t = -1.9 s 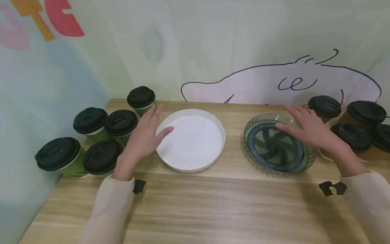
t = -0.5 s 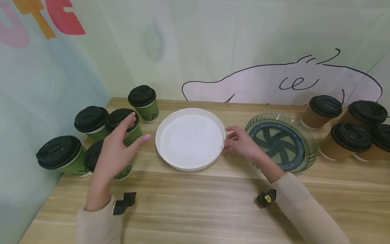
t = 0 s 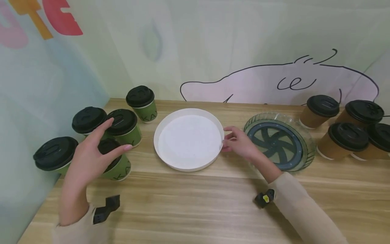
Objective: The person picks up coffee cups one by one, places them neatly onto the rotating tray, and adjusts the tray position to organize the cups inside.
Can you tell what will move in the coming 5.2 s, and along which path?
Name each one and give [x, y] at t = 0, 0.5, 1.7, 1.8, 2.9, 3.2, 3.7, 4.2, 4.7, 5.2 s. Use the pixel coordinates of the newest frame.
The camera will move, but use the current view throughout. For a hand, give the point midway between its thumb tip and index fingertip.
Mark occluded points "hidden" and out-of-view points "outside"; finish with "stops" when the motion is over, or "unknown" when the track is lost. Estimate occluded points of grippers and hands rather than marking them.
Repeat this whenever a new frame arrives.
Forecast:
green coffee cup with black lid: [110, 161] [110, 161] [110, 161] [111, 161] [140, 131] [151, 123] [164, 118] [165, 122] stops

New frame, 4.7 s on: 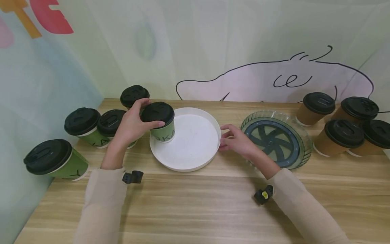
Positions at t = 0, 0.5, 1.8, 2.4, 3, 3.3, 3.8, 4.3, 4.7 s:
green coffee cup with black lid: [160, 122] [160, 122] [193, 108] stops
left hand: [149, 111] [147, 111] [113, 111] unknown

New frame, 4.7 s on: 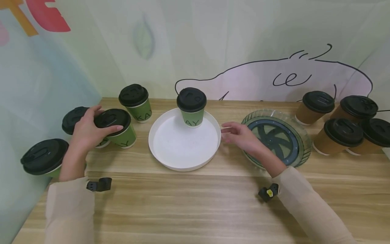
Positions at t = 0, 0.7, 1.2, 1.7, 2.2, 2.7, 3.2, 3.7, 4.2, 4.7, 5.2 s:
green coffee cup with black lid: [118, 128] [119, 126] [121, 124] [127, 121] [137, 119] [146, 115] [156, 113] [162, 116] [163, 115] [162, 115] [168, 111]

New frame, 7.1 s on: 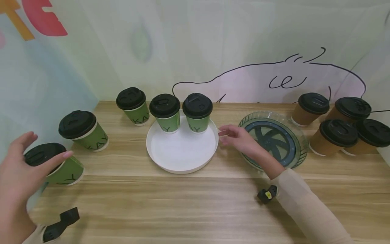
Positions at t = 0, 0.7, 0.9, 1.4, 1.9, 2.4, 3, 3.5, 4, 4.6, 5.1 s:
green coffee cup with black lid: [52, 165] [52, 165] [52, 165] [52, 165] [52, 165] [52, 165] [53, 164] [57, 162] [61, 161] [77, 153] [97, 141]
left hand: [43, 143] [25, 154] [28, 155] unknown

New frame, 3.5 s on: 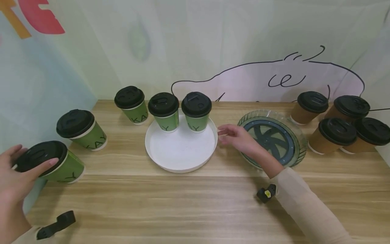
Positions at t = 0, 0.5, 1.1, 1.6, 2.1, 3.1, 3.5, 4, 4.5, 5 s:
green coffee cup with black lid: [54, 162] [59, 160] [73, 152] [93, 140] [116, 133] [145, 129] [149, 130] [154, 135] stops

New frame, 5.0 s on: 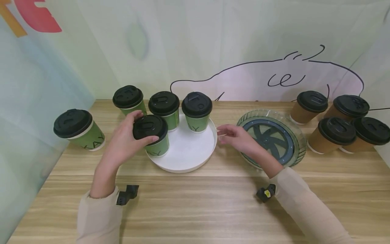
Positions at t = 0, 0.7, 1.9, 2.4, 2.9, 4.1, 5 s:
green coffee cup with black lid: [154, 136] [152, 128] stops
left hand: [143, 124] [138, 120] [89, 108] [77, 111] [64, 114] [61, 120] [61, 118]

